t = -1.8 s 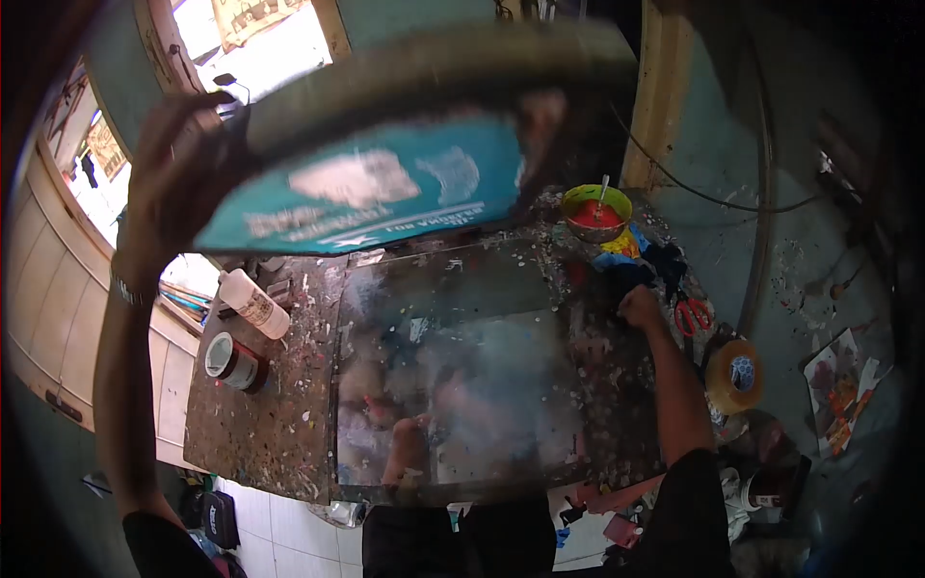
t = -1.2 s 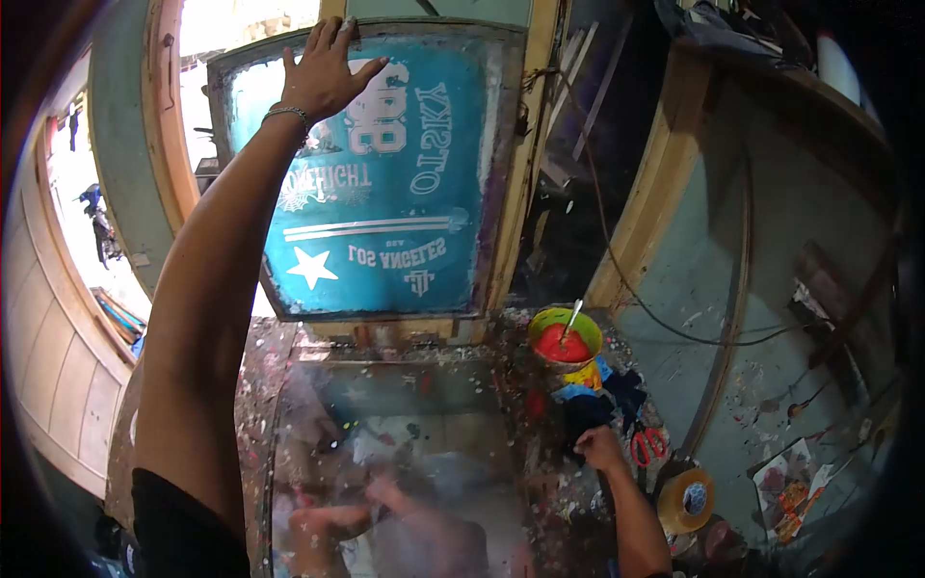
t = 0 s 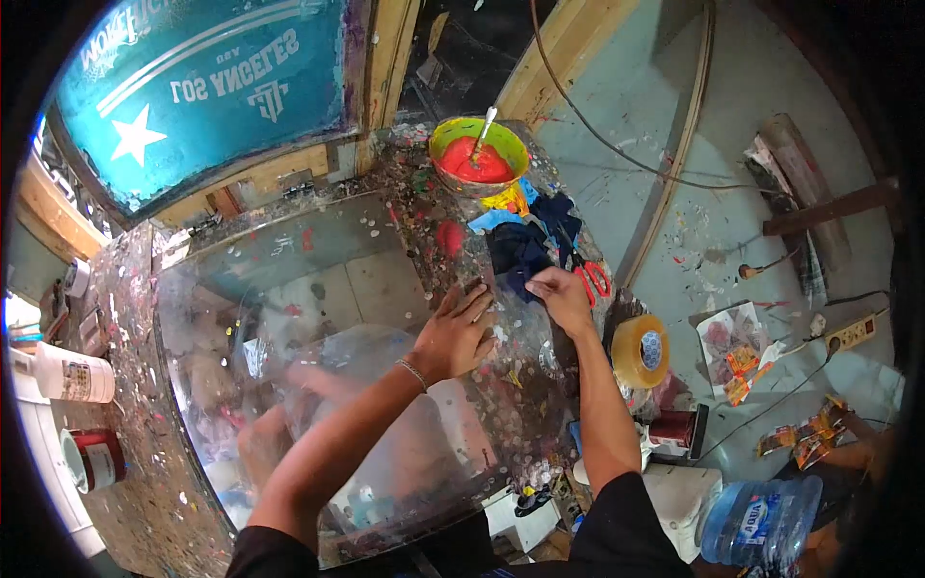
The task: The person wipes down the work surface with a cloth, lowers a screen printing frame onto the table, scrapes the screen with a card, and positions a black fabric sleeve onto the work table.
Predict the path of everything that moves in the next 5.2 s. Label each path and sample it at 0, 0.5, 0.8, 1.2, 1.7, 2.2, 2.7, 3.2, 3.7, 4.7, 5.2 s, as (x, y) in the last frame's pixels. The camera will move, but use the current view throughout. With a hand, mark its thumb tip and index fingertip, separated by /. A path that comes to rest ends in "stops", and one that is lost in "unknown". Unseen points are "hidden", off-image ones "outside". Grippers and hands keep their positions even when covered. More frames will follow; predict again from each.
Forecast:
small navy cloth scrap: hidden hidden hidden hidden (548, 351) (537, 416) (534, 504) (467, 518) (442, 533) (427, 527) (427, 527)
crumpled navy rag: (520, 249) (520, 249) (518, 246) (531, 234) (538, 237) stops
left hand: (492, 340)/(491, 309) (493, 332)/(488, 303) (493, 330)/(490, 301) (493, 330)/(492, 305) (498, 321)/(500, 294) (505, 422)/(517, 411) (508, 518)/(524, 526) (458, 517)/(458, 501) (426, 536)/(420, 506) (423, 532)/(410, 514) (409, 529)/(403, 528)
right hand: (528, 282)/(533, 283) (559, 298)/(560, 290) (524, 255)/(531, 246) (554, 236)/(562, 228) (553, 349)/(557, 334) (554, 415)/(565, 406) (543, 485)/(552, 484) (471, 524)/(481, 500) (462, 520)/(454, 510) (444, 522)/(456, 524) (442, 519)/(454, 522)

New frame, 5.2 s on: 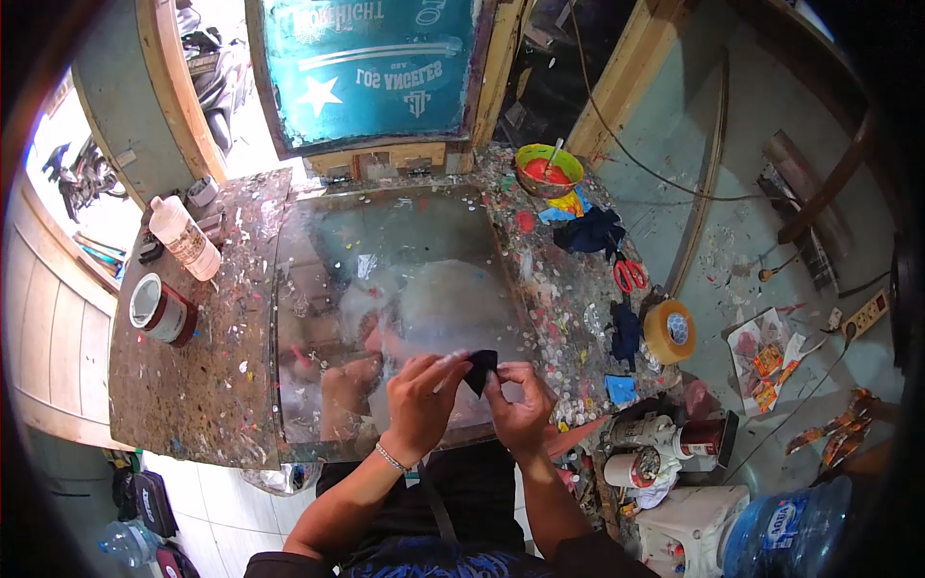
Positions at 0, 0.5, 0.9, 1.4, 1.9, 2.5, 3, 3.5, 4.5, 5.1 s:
small navy cloth scrap: (480, 368) (485, 360) (499, 379) (489, 391) (473, 380) (463, 401) (446, 388) (453, 395) (583, 317) (570, 258)
left hand: (465, 366)/(463, 354) (467, 375)/(453, 357) (484, 409)/(486, 396) (472, 403)/(469, 378) (457, 390)/(456, 374) (453, 388)/(463, 394) (442, 384)/(447, 378) (447, 398)/(458, 387) (557, 292)/(558, 263) (560, 286)/(557, 259)
right hand: (492, 371)/(502, 371) (492, 373)/(500, 373) (499, 386)/(504, 381) (493, 398)/(489, 378) (503, 376)/(488, 367) (465, 401)/(466, 388) (453, 402)/(457, 384) (457, 394)/(454, 379) (584, 313)/(582, 305) (572, 257)/(568, 254)

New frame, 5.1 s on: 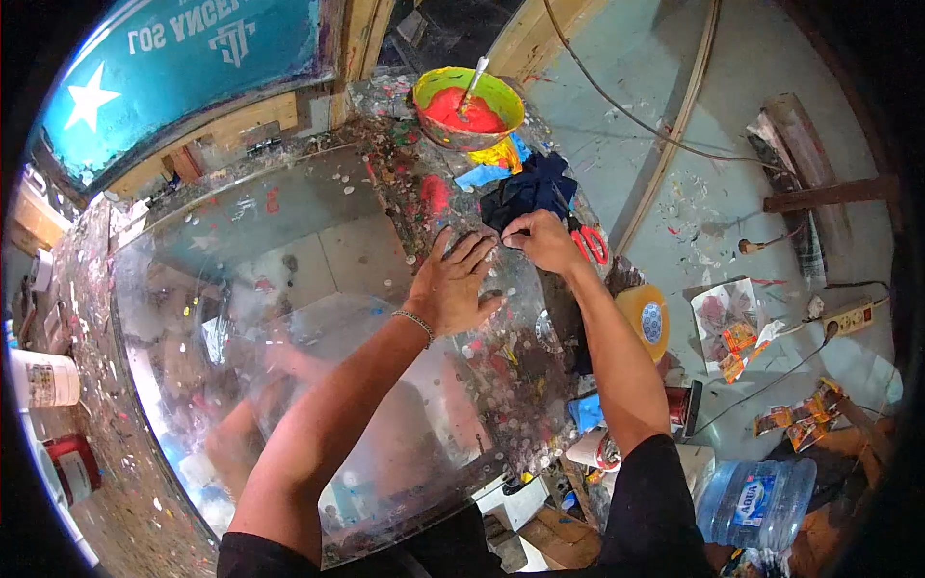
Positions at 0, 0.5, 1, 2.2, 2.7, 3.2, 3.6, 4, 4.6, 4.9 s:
left hand: (501, 295)/(491, 248) (499, 296)/(488, 250) (499, 294)/(490, 247) (315, 474)/(282, 417) unknown
right hand: (512, 238)/(505, 233) (508, 238)/(504, 233) (503, 238)/(504, 229) (537, 415)/(543, 395) unknown

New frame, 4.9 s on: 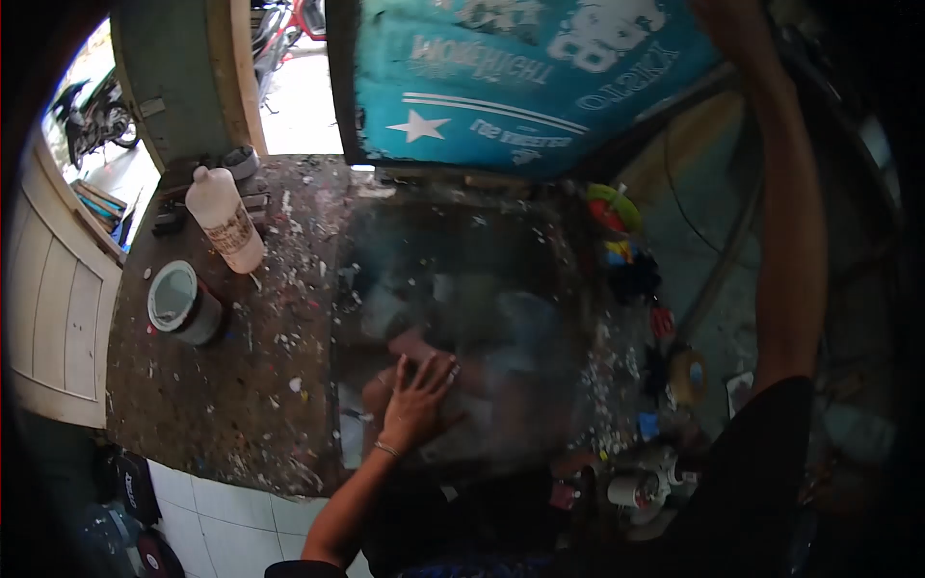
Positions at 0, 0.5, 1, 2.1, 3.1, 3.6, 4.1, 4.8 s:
teal screen printing frame: (520, 72) (493, 150) (447, 342) stops
small brown squeegee: hidden hidden hidden (264, 238) (223, 215) (309, 163) (567, 361) (541, 332)
left hand: (465, 409)/(458, 364) (471, 389)/(456, 379) (489, 552)/(489, 542) (372, 428)/(363, 416) (251, 193)/(221, 199) (342, 143)/(322, 146) (506, 390)/(520, 396) (487, 466)/(479, 454)
right hand: outside (734, 259)/(776, 203) (505, 493)/(514, 475) (494, 496)/(498, 472) (505, 469)/(507, 458) (519, 460)/(521, 436) (560, 349)/(554, 325) (532, 319)/(522, 301)

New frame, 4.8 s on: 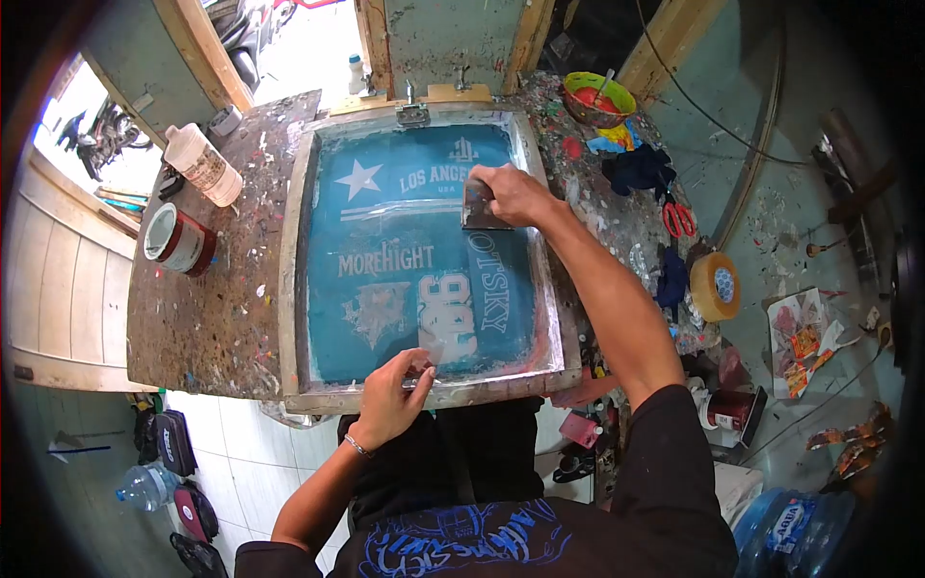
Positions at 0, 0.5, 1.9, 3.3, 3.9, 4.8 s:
small brown squeegee: (486, 207) (483, 207) (476, 249) (485, 212) (466, 417) (440, 424)
left hand: (432, 368)/(425, 353) (433, 368)/(429, 358) (456, 247)/(468, 240) (447, 381)/(436, 366) (384, 398)/(370, 379) (400, 413)/(375, 390)
right hand: (490, 201)/(475, 183) (491, 196)/(477, 180) (491, 231)/(475, 206) (501, 203)/(486, 185) (481, 394)/(467, 377) (460, 387)/(460, 371)

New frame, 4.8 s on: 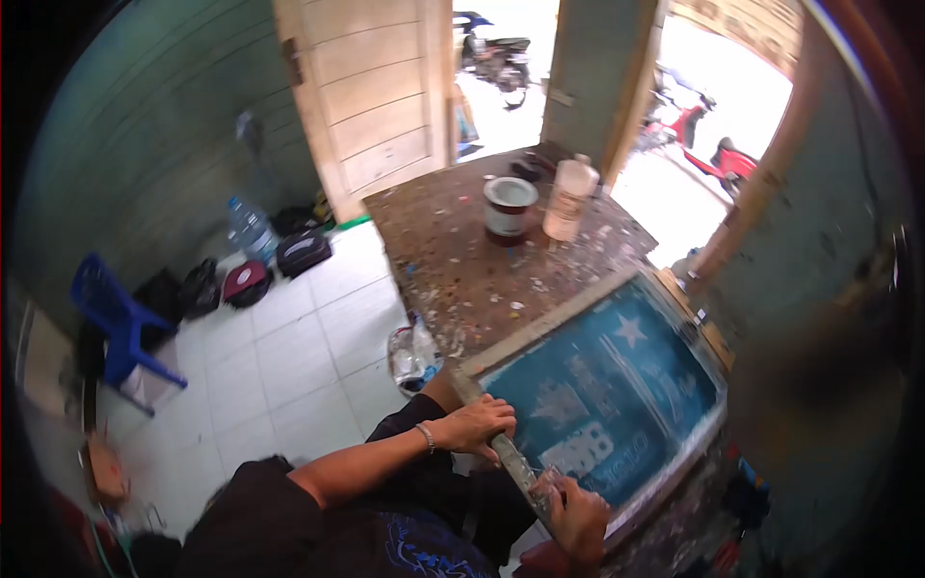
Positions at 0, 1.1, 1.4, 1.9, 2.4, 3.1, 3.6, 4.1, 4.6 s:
left hand: (497, 458)/(508, 433) (340, 384)/(325, 372) (325, 389)/(313, 385) (256, 357)/(270, 381) (208, 292)/(214, 311) (231, 260)/(236, 282) (237, 252)/(240, 266) (303, 256)/(310, 270) (300, 258)/(306, 268)
right hand: (551, 489)/(560, 483) (506, 435)/(503, 424) (334, 310)/(341, 309) (308, 275)/(312, 280) (238, 223)/(240, 228) (309, 206)/(310, 211) (293, 216)/(299, 215) (295, 244)/(302, 248) (299, 247)/(302, 254)

